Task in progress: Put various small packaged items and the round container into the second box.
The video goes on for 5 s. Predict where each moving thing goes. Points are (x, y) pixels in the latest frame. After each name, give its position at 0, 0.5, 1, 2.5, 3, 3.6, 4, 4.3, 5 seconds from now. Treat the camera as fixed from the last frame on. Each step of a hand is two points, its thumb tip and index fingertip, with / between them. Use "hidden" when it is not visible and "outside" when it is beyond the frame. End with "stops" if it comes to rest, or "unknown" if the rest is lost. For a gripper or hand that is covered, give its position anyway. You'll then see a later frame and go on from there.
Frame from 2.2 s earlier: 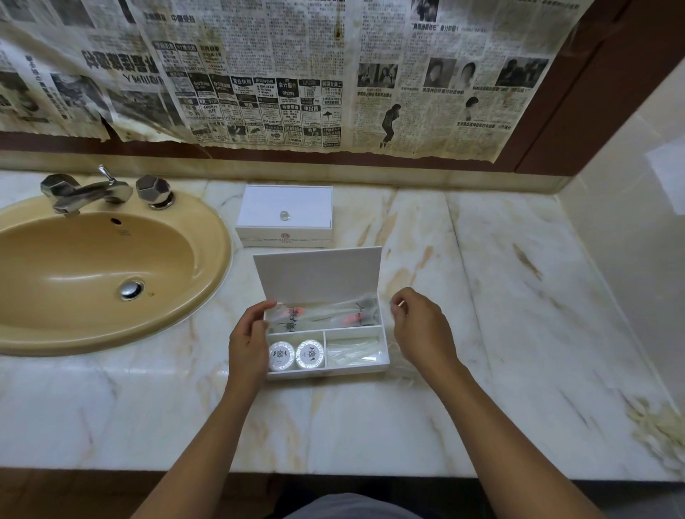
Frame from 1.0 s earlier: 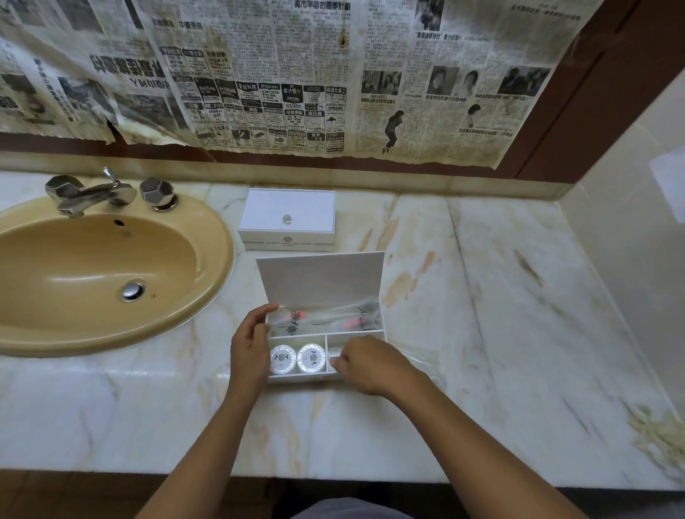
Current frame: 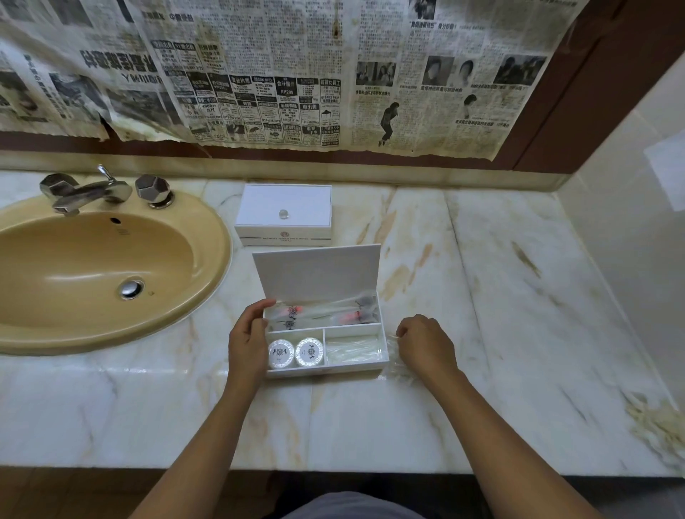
small clear packet: (396, 342) (386, 300) (344, 348) (354, 349) (354, 349) hidden hidden hidden hidden
small clear packet: hidden hidden hidden (397, 344) (398, 324) (344, 330) (339, 347) (335, 351) (334, 349)
right hand: (414, 335)/(400, 331) (394, 291)/(391, 289) (354, 342)/(347, 346) (411, 345)/(401, 333) (408, 316)/(402, 315) (351, 327)/(348, 329) (355, 348)/(349, 330) (345, 345)/(346, 343) (337, 346)/(345, 358)

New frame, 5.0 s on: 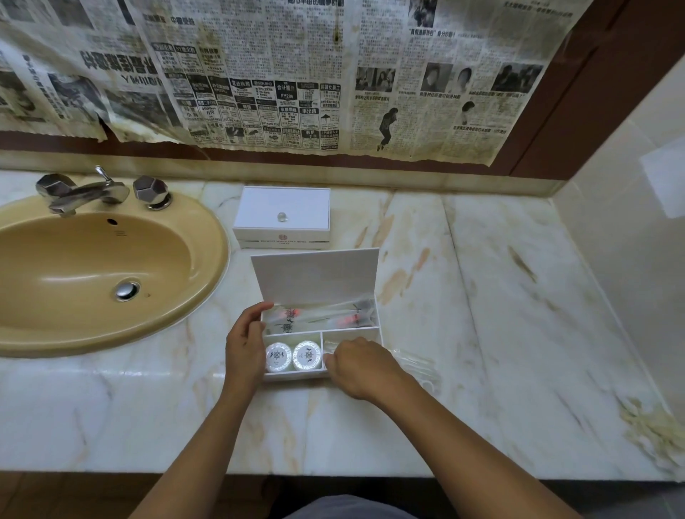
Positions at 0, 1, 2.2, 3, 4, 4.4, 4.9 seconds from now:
small clear packet: (332, 352) (352, 351) (352, 351) hidden hidden hidden hidden
small clear packet: hidden (394, 354) (388, 326) (334, 350) (351, 352) stops
right hand: (335, 350)/(342, 361) (407, 354)/(396, 341) (396, 309)/(387, 313) (338, 343)/(342, 350) (407, 351)/(397, 335) (415, 356)/(402, 350) (417, 350)/(403, 346)

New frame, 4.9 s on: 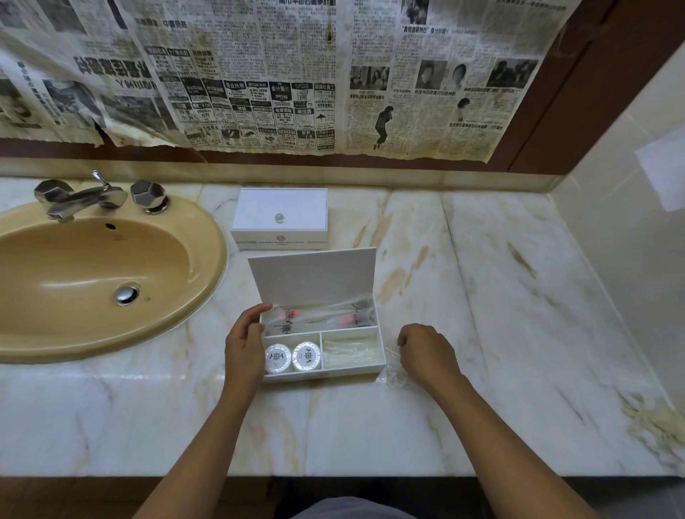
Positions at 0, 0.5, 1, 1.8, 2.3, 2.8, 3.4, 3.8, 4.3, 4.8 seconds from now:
small clear packet: (394, 349) (379, 307) (335, 351) (351, 352) (351, 352) (351, 352) hidden hidden hidden hidden
small clear packet: hidden hidden hidden hidden (396, 344) (391, 322) (336, 351) (335, 353) (351, 351) (351, 351)
right hand: (417, 348)/(403, 345) (391, 303)/(385, 302) (351, 353)/(346, 362) (382, 309)/(377, 305) (416, 345)/(401, 333) (399, 307)/(392, 306) (344, 352)/(329, 349) (333, 350)/(338, 368) (403, 330)/(399, 322) (415, 348)/(400, 346)

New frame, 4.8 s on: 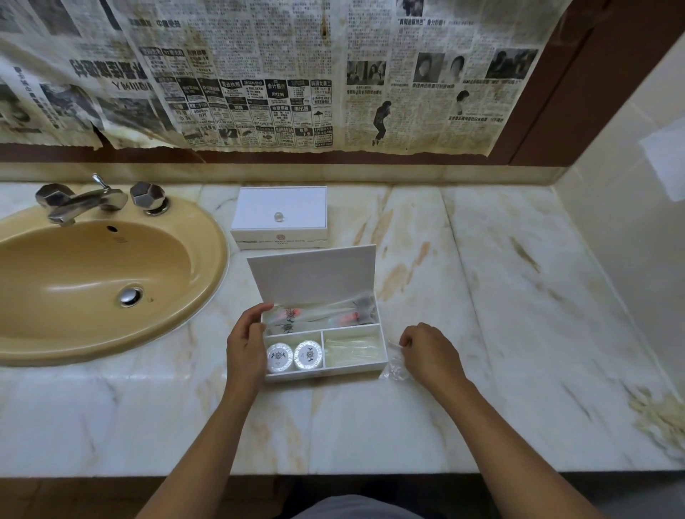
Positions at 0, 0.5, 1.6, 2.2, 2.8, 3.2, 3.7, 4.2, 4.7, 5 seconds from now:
small clear packet: (397, 351) (361, 310) (352, 351) (352, 351) (352, 351) hidden hidden hidden hidden hidden
small clear packet: hidden hidden hidden (398, 362) (373, 317) (338, 349) (336, 351) (353, 350) stops
small clear packet: hidden hidden hidden hidden hidden hidden hidden hidden (396, 367) (398, 349)
right hand: (417, 345)/(403, 343) (367, 308)/(362, 308) (375, 318)/(370, 314) (414, 359)/(403, 357) (382, 312)/(378, 313) (351, 351)/(345, 360) (341, 342)/(342, 353) (404, 347)/(404, 336) (404, 365)/(401, 362) (406, 342)/(403, 347)

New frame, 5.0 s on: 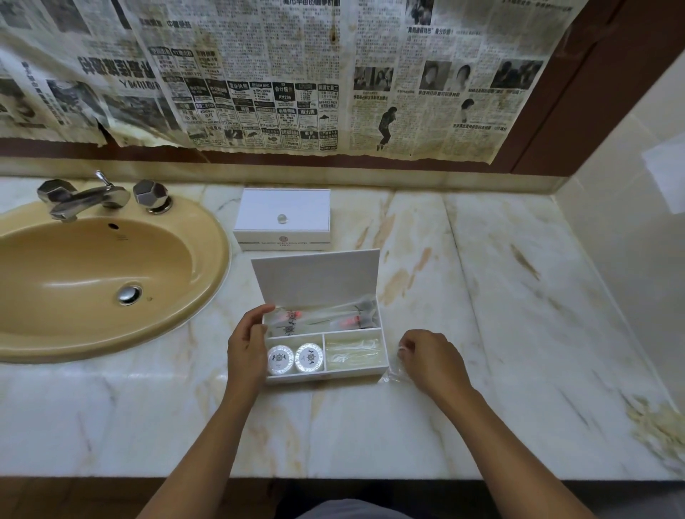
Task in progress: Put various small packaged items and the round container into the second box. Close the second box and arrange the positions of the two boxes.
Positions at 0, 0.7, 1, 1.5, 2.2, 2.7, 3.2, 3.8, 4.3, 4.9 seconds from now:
small clear packet: (398, 353) (339, 352) (340, 356) (354, 352) (354, 352) hidden hidden hidden hidden hidden
small clear packet: hidden hidden hidden (396, 375) (400, 340) (337, 353) (336, 355) (336, 355) hidden hidden
left hand: (257, 330)/(274, 311) (256, 330)/(274, 311) (257, 330)/(274, 311) (257, 330)/(274, 312) (257, 330)/(274, 311) (257, 330)/(274, 311) (257, 330)/(273, 311) (257, 327)/(264, 304) (254, 322)/(265, 309) (272, 332)/(270, 308)
right hand: (407, 346)/(403, 351) (347, 353)/(334, 348) (349, 356)/(357, 371) (400, 334)/(393, 324) (407, 333)/(401, 335) (345, 349)/(333, 350) (331, 333)/(330, 340) (318, 280)/(310, 270) (335, 350)/(321, 349) (356, 328)/(379, 306)

